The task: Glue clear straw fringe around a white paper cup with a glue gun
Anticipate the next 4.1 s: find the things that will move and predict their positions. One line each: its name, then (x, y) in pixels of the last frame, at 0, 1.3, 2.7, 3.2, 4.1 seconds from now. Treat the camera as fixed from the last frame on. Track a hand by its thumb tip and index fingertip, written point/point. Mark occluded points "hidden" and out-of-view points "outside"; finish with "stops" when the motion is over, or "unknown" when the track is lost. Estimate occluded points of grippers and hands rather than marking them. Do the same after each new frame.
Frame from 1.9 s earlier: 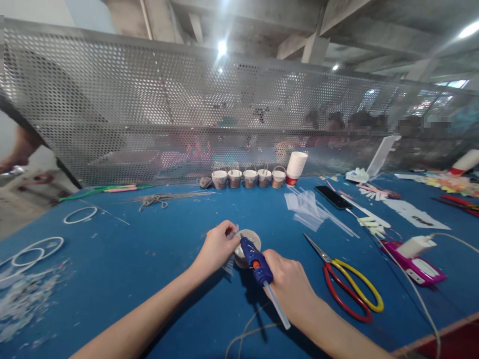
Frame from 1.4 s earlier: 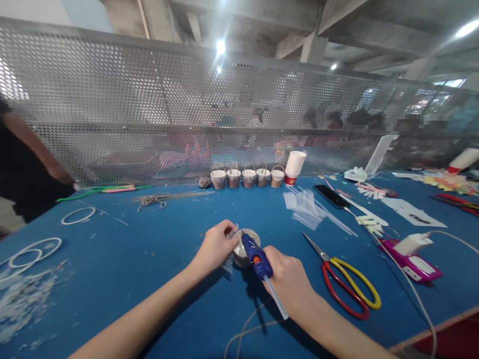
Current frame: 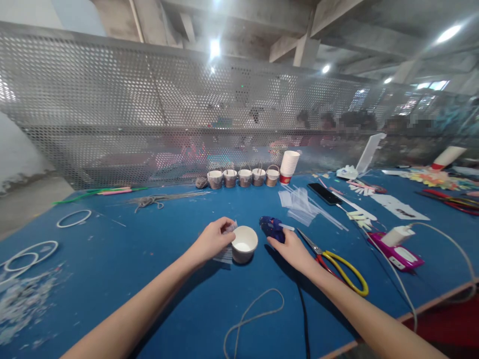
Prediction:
right hand: (270, 238)/(271, 234) (245, 224)/(238, 227) (244, 226)/(241, 233) (245, 230)/(241, 234) (244, 230)/(239, 235)

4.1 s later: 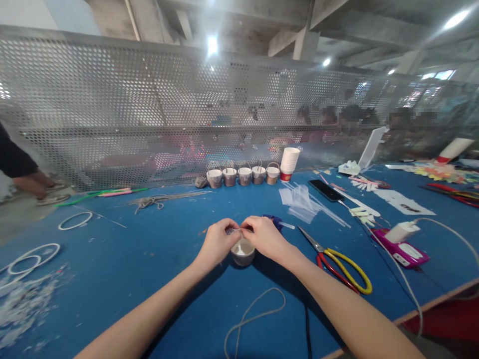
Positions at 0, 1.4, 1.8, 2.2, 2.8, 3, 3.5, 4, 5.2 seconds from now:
blue hot glue gun: (275, 222) (275, 222) (275, 222) (275, 222) (272, 226) (274, 226) (262, 228) (256, 223) (262, 254)
clear straw fringe: (239, 231) (240, 232) (242, 233) (226, 239) (227, 232) (228, 230) (230, 229) (226, 232) (229, 240)
left hand: (236, 233)/(240, 234) (237, 238)/(242, 234) (238, 234)/(242, 232) (229, 226)/(230, 224) (224, 235)/(222, 234) (224, 233)/(222, 231) (230, 233)/(233, 231) (229, 237)/(229, 233) (232, 237)/(232, 239)
right hand: (244, 230)/(239, 234) (245, 231)/(242, 234) (247, 231)/(242, 236) (318, 206)/(308, 199) (269, 233)/(269, 232) (271, 230)/(270, 233) (253, 241)/(259, 233) (255, 239)/(254, 229) (259, 262)/(262, 268)

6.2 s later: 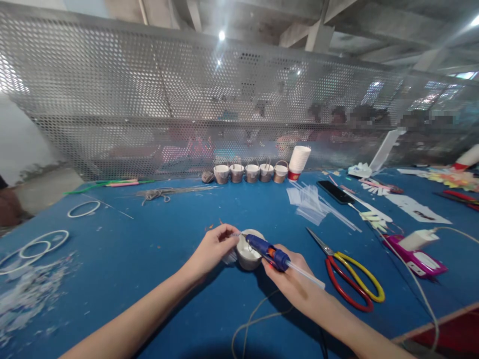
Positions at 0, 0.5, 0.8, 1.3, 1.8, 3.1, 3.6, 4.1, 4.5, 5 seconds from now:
blue hot glue gun: (269, 253) (270, 252) (269, 254) (268, 254) (269, 254) (283, 230) stops
clear straw fringe: (236, 237) (235, 237) (236, 236) (236, 238) (237, 238) (239, 238) (232, 242) (234, 244) (237, 247) (236, 243)
left hand: (240, 238)/(240, 238) (241, 238)/(240, 239) (241, 238)/(241, 238) (241, 237)/(242, 239) (241, 237)/(242, 239) (243, 239)/(244, 244) (240, 222)/(240, 224) (249, 233)/(243, 237) (243, 236)/(242, 240) (241, 242)/(242, 237)
right hand: (266, 259)/(272, 268) (266, 257)/(272, 266) (265, 261)/(272, 270) (263, 261)/(271, 270) (264, 260)/(273, 270) (280, 235)/(281, 242) stops

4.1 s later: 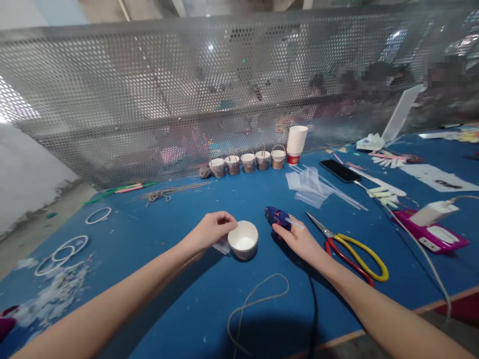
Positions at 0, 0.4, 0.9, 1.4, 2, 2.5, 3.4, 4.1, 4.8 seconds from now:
blue hot glue gun: (278, 219) (279, 219) (279, 218) (278, 218) (281, 215) (268, 215) (276, 230) (259, 246) (256, 248)
clear straw fringe: (225, 236) (229, 239) (228, 235) (228, 236) (224, 232) (221, 232) (223, 226) (227, 230) (227, 228)
left hand: (240, 224)/(236, 229) (235, 227)/(235, 231) (234, 233)/(235, 229) (236, 226)/(237, 229) (242, 222)/(236, 215) (223, 238)/(226, 230) (230, 222)/(231, 224) (232, 223)/(231, 228) (231, 224)/(230, 228)
right hand: (275, 224)/(278, 227) (275, 225)/(279, 228) (275, 225)/(279, 227) (275, 224)/(279, 227) (276, 221)/(280, 225) (257, 226)/(262, 229) (264, 237)/(269, 240) (254, 253)/(260, 259) (253, 253)/(258, 260)

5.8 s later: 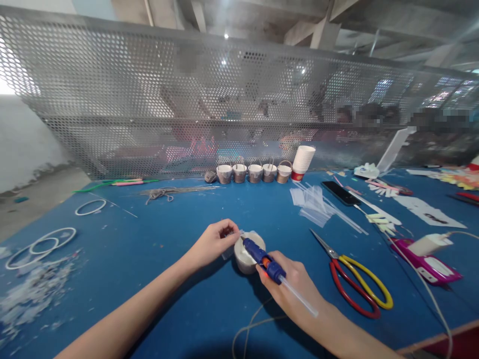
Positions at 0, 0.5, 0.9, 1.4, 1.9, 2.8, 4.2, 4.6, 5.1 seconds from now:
blue hot glue gun: (264, 260) (264, 262) (267, 261) (276, 267) (297, 258) (303, 255) (309, 252) (307, 238) (287, 226)
left hand: (241, 234)/(239, 239) (242, 233)/(238, 239) (242, 233)/(238, 240) (243, 233)/(244, 234) (238, 238)/(244, 242) (237, 239)/(243, 238) (245, 228)/(239, 228) (245, 247)/(236, 234) (231, 246)/(243, 232)
right hand: (264, 266)/(265, 272) (263, 268)/(265, 275) (266, 266)/(268, 274) (272, 274)/(272, 280) (286, 262)/(290, 278) (289, 258)/(289, 270) (297, 257)/(294, 264) (291, 247)/(291, 245) (271, 238)/(271, 233)

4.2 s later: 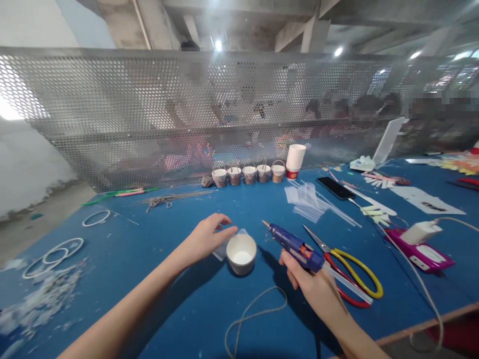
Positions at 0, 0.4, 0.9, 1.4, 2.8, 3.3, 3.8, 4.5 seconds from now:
blue hot glue gun: (296, 247) (293, 234) (277, 224) (271, 227) (276, 231) stops
left hand: (236, 228)/(232, 229) (236, 247)/(229, 235) (224, 247)/(236, 233) (227, 247)/(236, 238) (221, 237)/(225, 230) (241, 282)/(242, 265) (243, 271)/(246, 272) (247, 270)/(251, 267)
right hand: (284, 253)/(284, 260) (276, 243)/(279, 242) (261, 236)/(262, 232) (253, 240)/(258, 236) (261, 237)/(263, 238) (263, 233)/(268, 233) (260, 240)/(264, 238) (260, 237)/(264, 236)

